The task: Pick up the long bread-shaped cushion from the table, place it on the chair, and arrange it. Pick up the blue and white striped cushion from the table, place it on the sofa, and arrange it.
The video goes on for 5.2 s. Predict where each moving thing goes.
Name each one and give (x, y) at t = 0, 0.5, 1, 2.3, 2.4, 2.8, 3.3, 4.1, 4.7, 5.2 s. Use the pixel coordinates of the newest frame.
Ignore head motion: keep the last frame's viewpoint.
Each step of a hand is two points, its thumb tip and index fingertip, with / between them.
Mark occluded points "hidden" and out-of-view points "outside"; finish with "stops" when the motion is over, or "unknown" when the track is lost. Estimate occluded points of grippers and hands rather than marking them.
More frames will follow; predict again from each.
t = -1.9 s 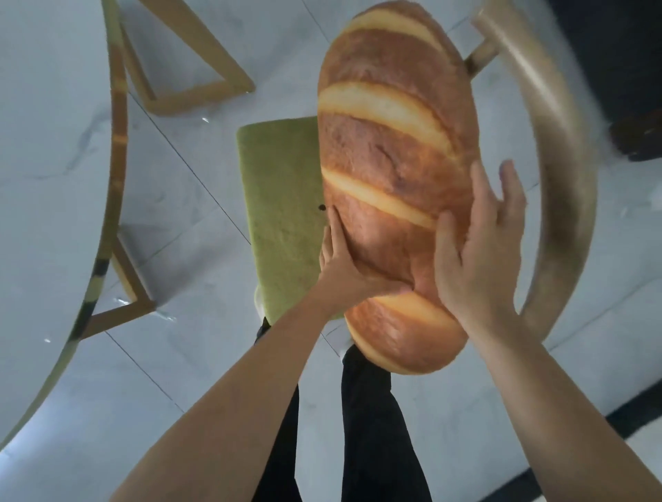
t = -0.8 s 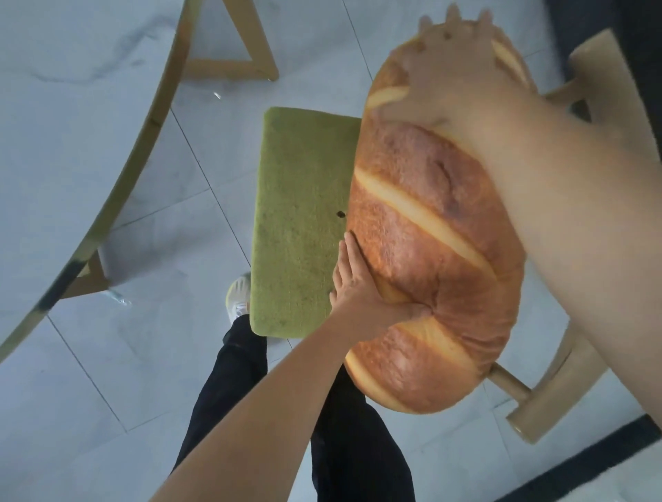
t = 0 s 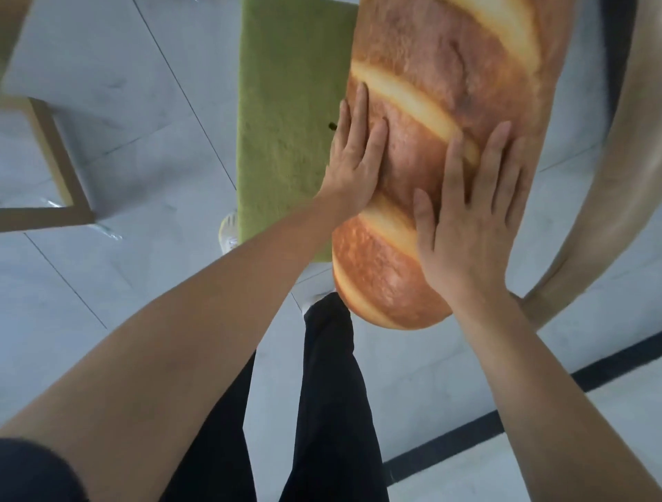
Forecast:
long bread-shaped cushion: (445, 122) (427, 157) (403, 150) stops
left hand: (376, 120)/(358, 86) (360, 275)/(339, 248) (329, 317)/(317, 276) unknown
right hand: (425, 187)/(467, 136) (414, 216)/(452, 170) (375, 341)/(381, 315) unknown

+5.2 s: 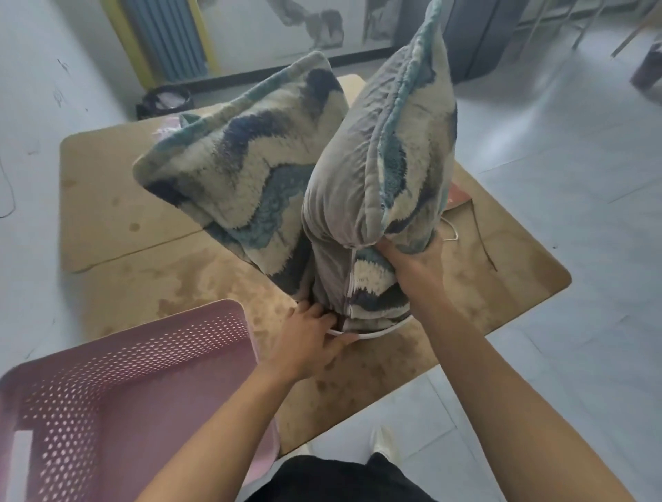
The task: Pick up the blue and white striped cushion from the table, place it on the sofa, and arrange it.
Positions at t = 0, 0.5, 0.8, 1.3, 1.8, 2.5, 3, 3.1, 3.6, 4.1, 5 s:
blue and white striped cushion: (383, 184) (406, 178) (511, 115) outside outside hidden hidden hidden hidden hidden hidden
left hand: (354, 333)/(331, 334) (366, 335)/(338, 340) (373, 333)/(350, 339) (376, 330)/(364, 328) outside unknown
right hand: (368, 236)/(414, 222) (431, 214)/(437, 212) (546, 132)/(522, 141) outside outside unknown

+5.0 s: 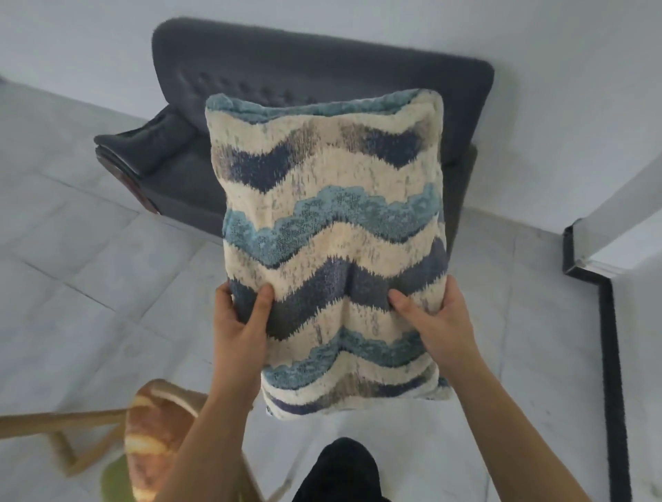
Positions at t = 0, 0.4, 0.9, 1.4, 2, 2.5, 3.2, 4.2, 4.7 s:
blue and white striped cushion: (334, 261) (314, 109) (307, 49) (305, 52) (306, 122) (315, 122) (319, 137) (314, 128) (314, 129)
left hand: (266, 285)/(256, 277) (278, 151)/(271, 147) (278, 95)/(276, 96) (294, 96)/(303, 74) (304, 147)/(303, 146) (309, 130)/(307, 124) (308, 164)/(290, 160) (313, 150)/(314, 126) (310, 152)/(309, 138)
right hand: (393, 297)/(414, 269) (357, 166)/(372, 156) (335, 110)/(349, 102) (310, 115)/(312, 107) (330, 158)/(337, 150) (345, 145)/(359, 134) (332, 181)/(357, 180) (329, 161)/(343, 138) (338, 156)/(356, 149)

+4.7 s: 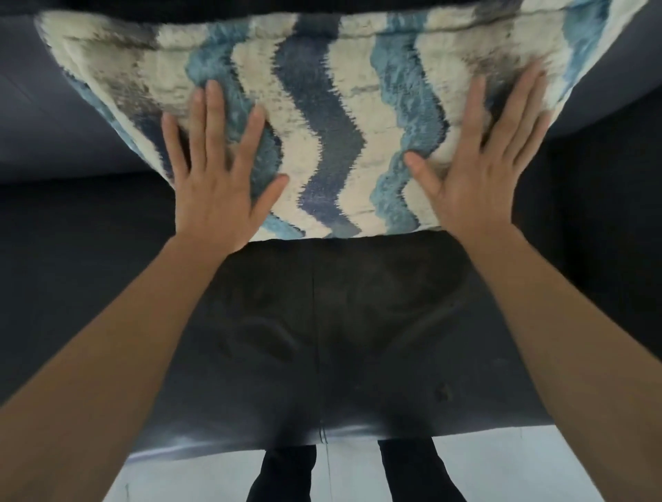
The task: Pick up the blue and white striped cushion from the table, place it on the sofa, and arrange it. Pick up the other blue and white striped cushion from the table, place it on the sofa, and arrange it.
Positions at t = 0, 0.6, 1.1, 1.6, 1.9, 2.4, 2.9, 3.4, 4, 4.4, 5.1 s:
blue and white striped cushion: (331, 124) (334, 147) (340, 147) (354, 155) (354, 155) (354, 155) (354, 155) hidden hidden hidden hidden
left hand: (286, 173)/(248, 106) (277, 237)/(226, 213) (292, 221)/(249, 186) (293, 231)/(266, 199) unknown
right hand: (415, 147)/(491, 85) (356, 241)/(371, 200) (436, 220)/(498, 183) (412, 226)/(451, 184) outside unknown

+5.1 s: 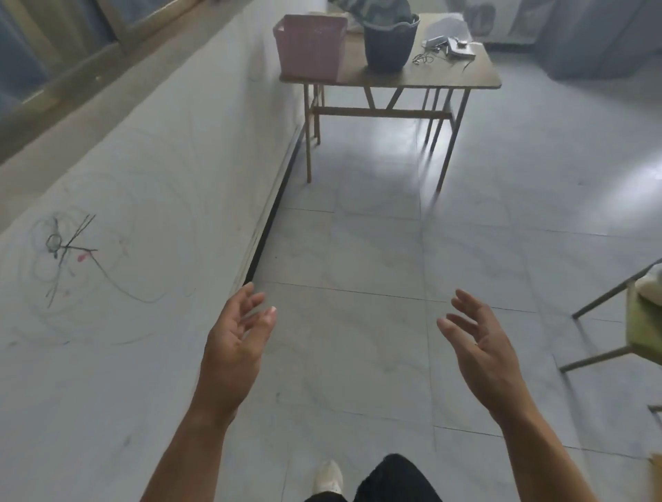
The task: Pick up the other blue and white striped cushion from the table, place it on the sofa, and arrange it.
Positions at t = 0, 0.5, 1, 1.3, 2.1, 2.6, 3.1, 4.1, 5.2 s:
blue and white striped cushion: (374, 10) (374, 10) (374, 10) (374, 10) (381, 6) outside outside (532, 67) outside
left hand: (269, 312)/(254, 283) (361, 116)/(351, 106) (358, 61)/(350, 56) (370, 10)/(364, 7) outside/(356, 3) outside outside (526, 20)/(527, 36) outside
right hand: (444, 320)/(457, 290) (452, 146)/(462, 138) (434, 74)/(438, 71) (440, 22)/(444, 20) outside outside outside (498, 64)/(499, 69) outside

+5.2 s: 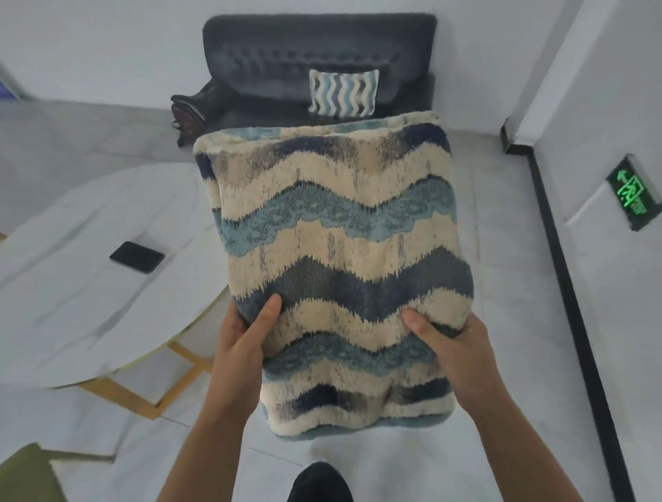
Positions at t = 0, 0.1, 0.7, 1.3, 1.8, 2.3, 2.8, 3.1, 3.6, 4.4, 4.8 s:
blue and white striped cushion: (341, 277) (330, 213) (400, 35) (379, 3) outside outside outside outside (253, 15) (255, 57) (255, 57)
left hand: (276, 303)/(275, 276) (282, 247)/(276, 232) (372, 81)/(368, 79) (356, 42)/(353, 45) (324, 14)/(322, 10) (280, 2)/outside (247, 34)/(245, 32) (244, 17)/(235, 3) (247, 40)/(246, 31) (250, 77)/(252, 71) (251, 67)/(251, 71)
right hand: (408, 320)/(416, 297) (387, 263)/(397, 251) (431, 102)/(436, 102) (399, 40)/(400, 43) (362, 11)/(363, 12) (313, 3)/(313, 6) (269, 12)/(269, 6) (257, 20)/(257, 13) (260, 38)/(261, 34) (271, 81)/(276, 74) (276, 69)/(277, 70)

